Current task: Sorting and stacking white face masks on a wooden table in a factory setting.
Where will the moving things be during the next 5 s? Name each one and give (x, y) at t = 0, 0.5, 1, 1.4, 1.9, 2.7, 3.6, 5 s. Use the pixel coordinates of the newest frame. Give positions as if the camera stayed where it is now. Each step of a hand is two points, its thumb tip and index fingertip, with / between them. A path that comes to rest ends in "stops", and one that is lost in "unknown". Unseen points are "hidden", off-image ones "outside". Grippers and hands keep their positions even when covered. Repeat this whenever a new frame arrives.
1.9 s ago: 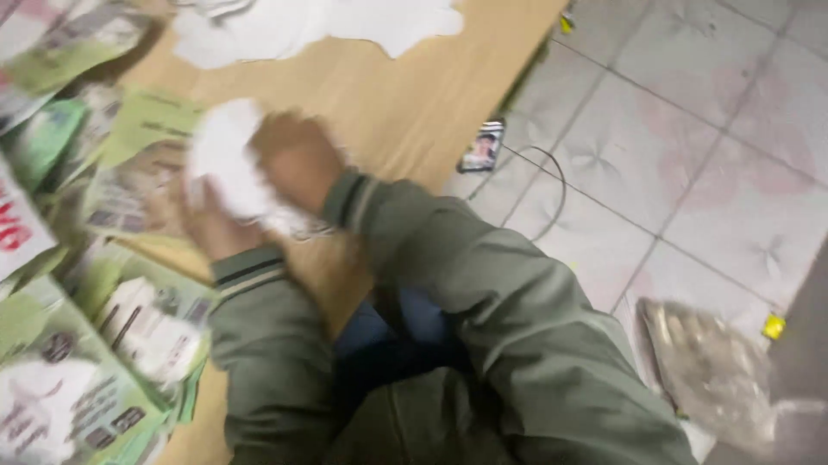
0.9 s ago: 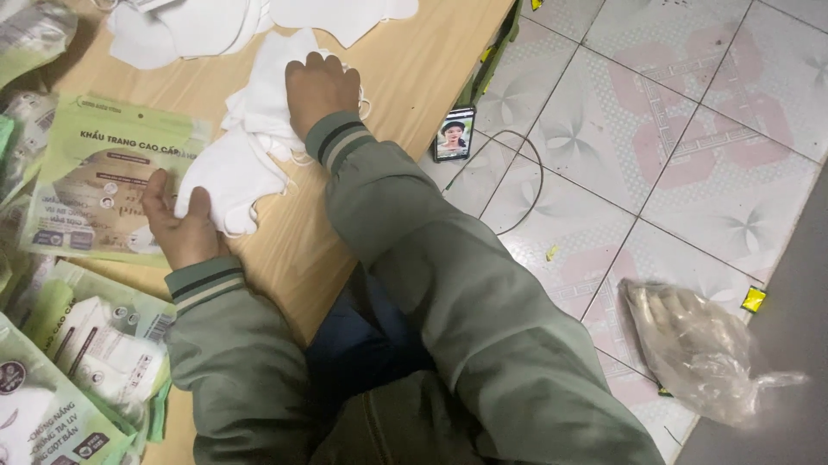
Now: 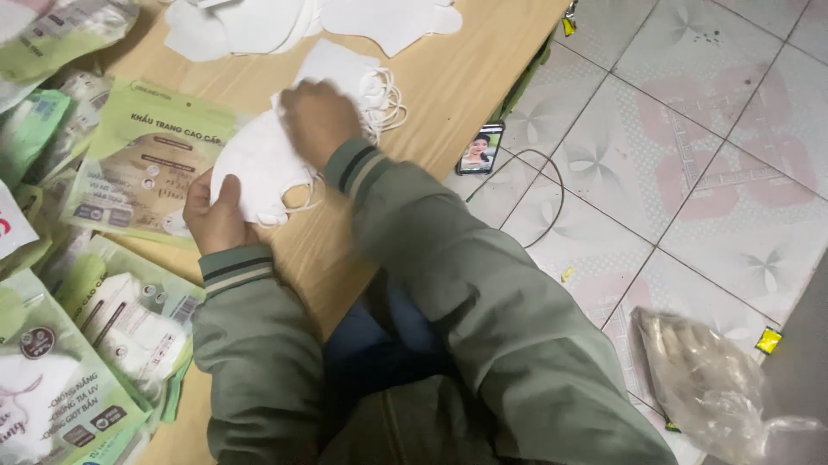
stack of white face masks: (261, 168) (269, 169) (257, 186) (261, 157) (264, 157) (252, 163) (253, 166) (246, 163)
left hand: (231, 175)/(222, 166) (240, 182)/(232, 165) (184, 164)/(232, 160) (235, 183)/(213, 165) (231, 188)/(227, 171) (224, 182)/(209, 174) (198, 167)/(220, 171) (225, 173)/(215, 167)
right hand: (296, 115)/(290, 116) (352, 106)/(343, 101) (283, 131)/(271, 131) (342, 115)/(321, 103) (356, 92)/(344, 87) (352, 123)/(344, 104) (330, 119)/(316, 106) (262, 174)/(261, 164)

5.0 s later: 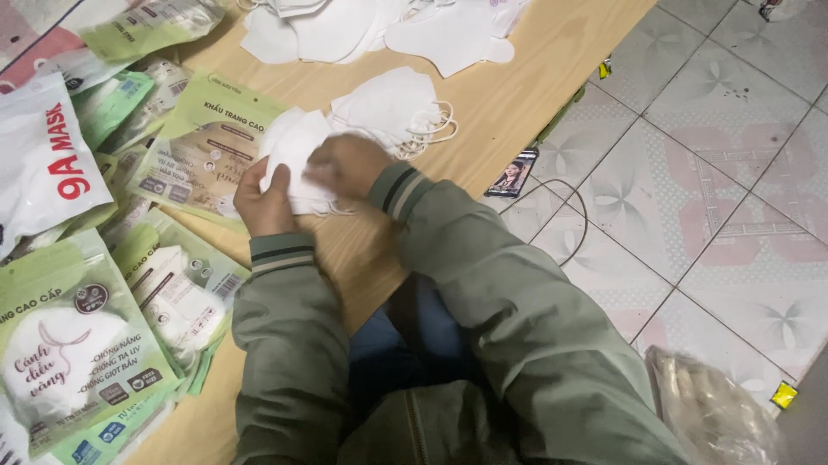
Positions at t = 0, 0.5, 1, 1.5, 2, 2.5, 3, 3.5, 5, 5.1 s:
left hand: (280, 164)/(270, 158) (276, 167)/(267, 153) (285, 168)/(276, 154) (289, 168)/(280, 154) (287, 168)/(281, 154) (261, 147)/(289, 155) (264, 160)/(260, 155) (271, 151)/(279, 149) (273, 163)/(273, 163) (268, 164)/(267, 165)
right hand: (315, 168)/(314, 160) (384, 128)/(386, 121) (388, 116)/(389, 116) (394, 117)/(389, 105) (377, 95)/(386, 107) (308, 143)/(305, 138) (378, 132)/(380, 116) (341, 118)/(332, 107) (314, 148)/(318, 150) (364, 131)/(347, 123)

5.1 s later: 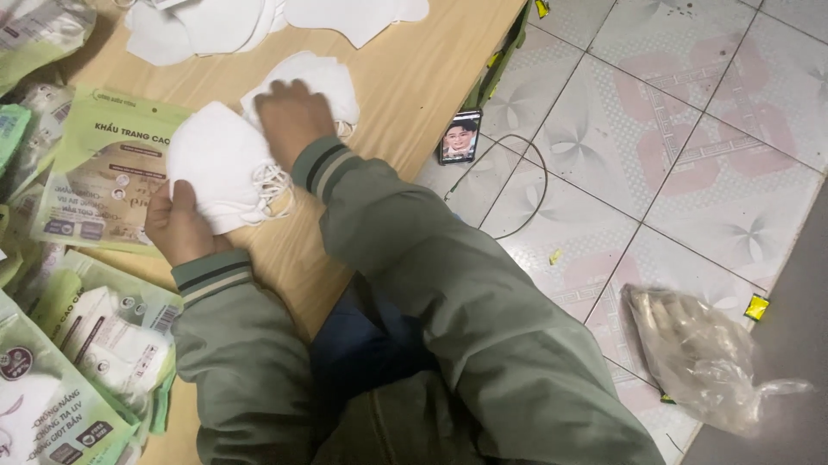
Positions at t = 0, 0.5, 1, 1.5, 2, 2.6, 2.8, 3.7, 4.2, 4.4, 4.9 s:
stack of white face masks: (222, 165) (239, 169) (226, 186) (234, 167) (226, 177) (232, 176) (168, 162) (223, 171) (230, 190) (226, 174) (232, 171)
bunch of white face masks: hidden hidden hidden hidden hidden hidden (261, 180) (290, 97) (296, 83) stops
left hand: (185, 182)/(184, 184) (198, 182)/(195, 181) (182, 174)/(201, 172) (185, 173)/(190, 167) (162, 178)/(165, 170) (189, 168)/(148, 153) (163, 190)/(124, 172) (189, 188)/(138, 175) (169, 176)/(181, 177) (185, 168)/(182, 165) (206, 186)/(174, 170)
right hand: (286, 125)/(266, 120) (305, 114)/(307, 123) (225, 159)/(228, 161) (247, 133)/(257, 89) (259, 69)/(259, 71) (242, 124)/(245, 126) (236, 137)/(252, 101) (314, 93)/(322, 52) (239, 89)/(234, 82) (241, 126)/(231, 115) (325, 106)/(311, 106)

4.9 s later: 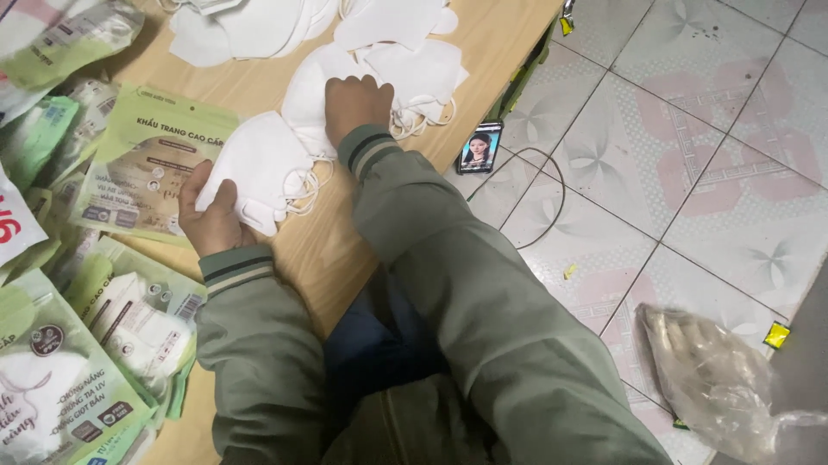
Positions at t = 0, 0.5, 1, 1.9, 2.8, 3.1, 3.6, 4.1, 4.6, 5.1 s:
stack of white face masks: (259, 171) (255, 184) (262, 168) (255, 173) (258, 176) (249, 170) (251, 170) (250, 194) (254, 172) (257, 176)
left hand: (234, 183)/(205, 166) (201, 170)/(210, 169) (230, 183)/(211, 169) (221, 174)/(217, 171) (200, 173)/(219, 170) (222, 174)/(217, 174) (227, 187)/(187, 163) (186, 171)/(216, 158) (223, 185)/(205, 173) (182, 169)/(222, 173)
right hand: (351, 112)/(337, 112) (285, 113)/(274, 119) (341, 120)/(328, 103) (272, 171)/(263, 169) (268, 114)/(267, 104) (267, 165)/(270, 167) (342, 123)/(329, 119) (269, 151)/(255, 148) (344, 125)/(329, 126) (294, 103)/(275, 104)

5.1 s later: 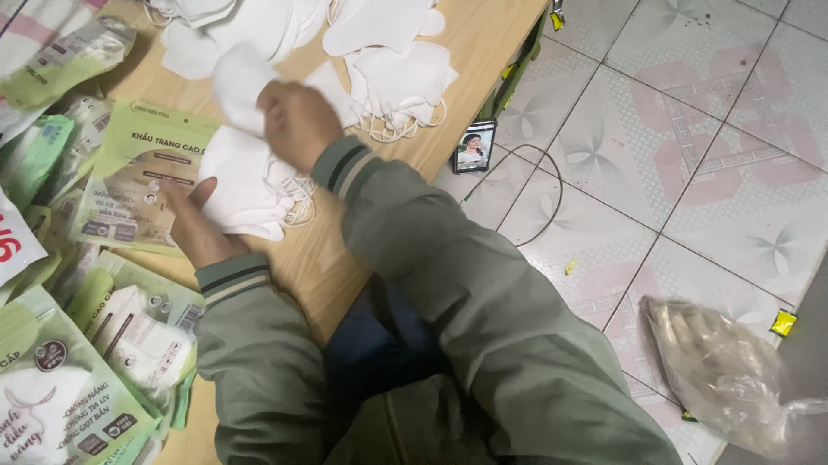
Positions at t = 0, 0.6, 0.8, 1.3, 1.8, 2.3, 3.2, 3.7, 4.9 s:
stack of white face masks: (248, 183) (239, 177) (254, 183) (260, 197) (255, 183) (262, 184) (263, 193) (262, 180) (273, 174)
pile of white face masks: (404, 84) (404, 84) (404, 84) (404, 84) (404, 84) (404, 84) (404, 84) (404, 84) (419, 93)
bunch of white face masks: (326, 93) (326, 93) (326, 93) (326, 93) (326, 93) (326, 93) (326, 93) (308, 105) hidden
left hand: (173, 180)/(214, 182) (201, 193)/(198, 196) (214, 197)/(210, 198) (203, 192)/(213, 180) (218, 187)/(220, 186) (223, 192)/(199, 175) (208, 183)/(226, 181) (217, 186)/(218, 184) (242, 181)/(205, 156)
right hand: (283, 110)/(264, 112) (319, 135)/(315, 135) (318, 138)/(313, 143) (247, 108)/(237, 111) (308, 134)/(300, 123) (316, 117)/(312, 119) (273, 100)/(265, 100) (302, 128)/(292, 119) (375, 102)/(383, 84)

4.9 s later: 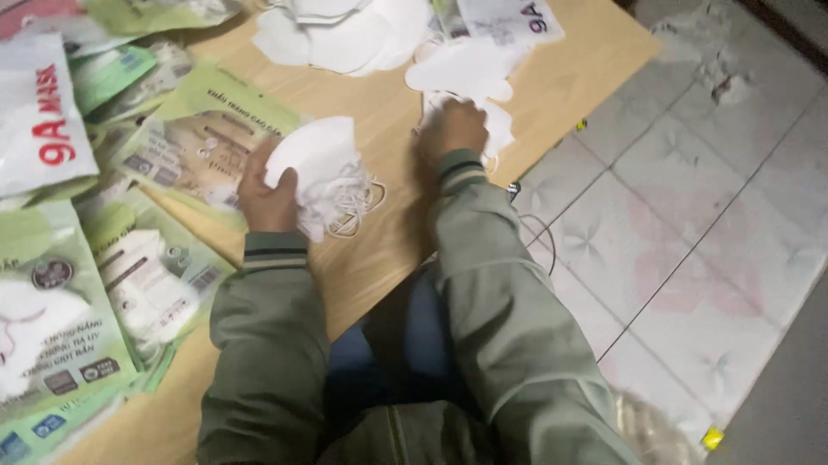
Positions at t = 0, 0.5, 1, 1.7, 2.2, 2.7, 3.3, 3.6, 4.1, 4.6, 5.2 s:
stack of white face masks: (321, 171) (308, 166) (325, 162) (321, 164) (316, 164) (314, 170) (266, 165) (223, 155) (289, 166) (289, 161) (304, 170)
pile of white face masks: (472, 127) (413, 123) (413, 107) (427, 119) hidden hidden hidden hidden hidden hidden hidden
thick bunch of white face masks: hidden hidden hidden hidden hidden hidden hidden (337, 156) (368, 103) (344, 100) (344, 100)
left hand: (290, 172)/(263, 141) (279, 151)/(278, 144) (294, 152)/(292, 152) (282, 161)/(269, 138) (272, 149)/(288, 148) (250, 150)/(275, 148) (191, 150)/(215, 158) (176, 148)/(201, 141) (261, 160)/(228, 135) (254, 154)/(264, 144) (273, 158)/(248, 135)
right hand: (428, 126)/(438, 112) (421, 104)/(421, 95) (360, 139)/(356, 125) (447, 106)/(456, 92) (328, 123)/(327, 107) (333, 128)/(332, 123) (305, 187)/(320, 124) (345, 158)/(363, 112) (408, 93)/(419, 58) (400, 57)/(394, 48) (402, 77)/(422, 51)

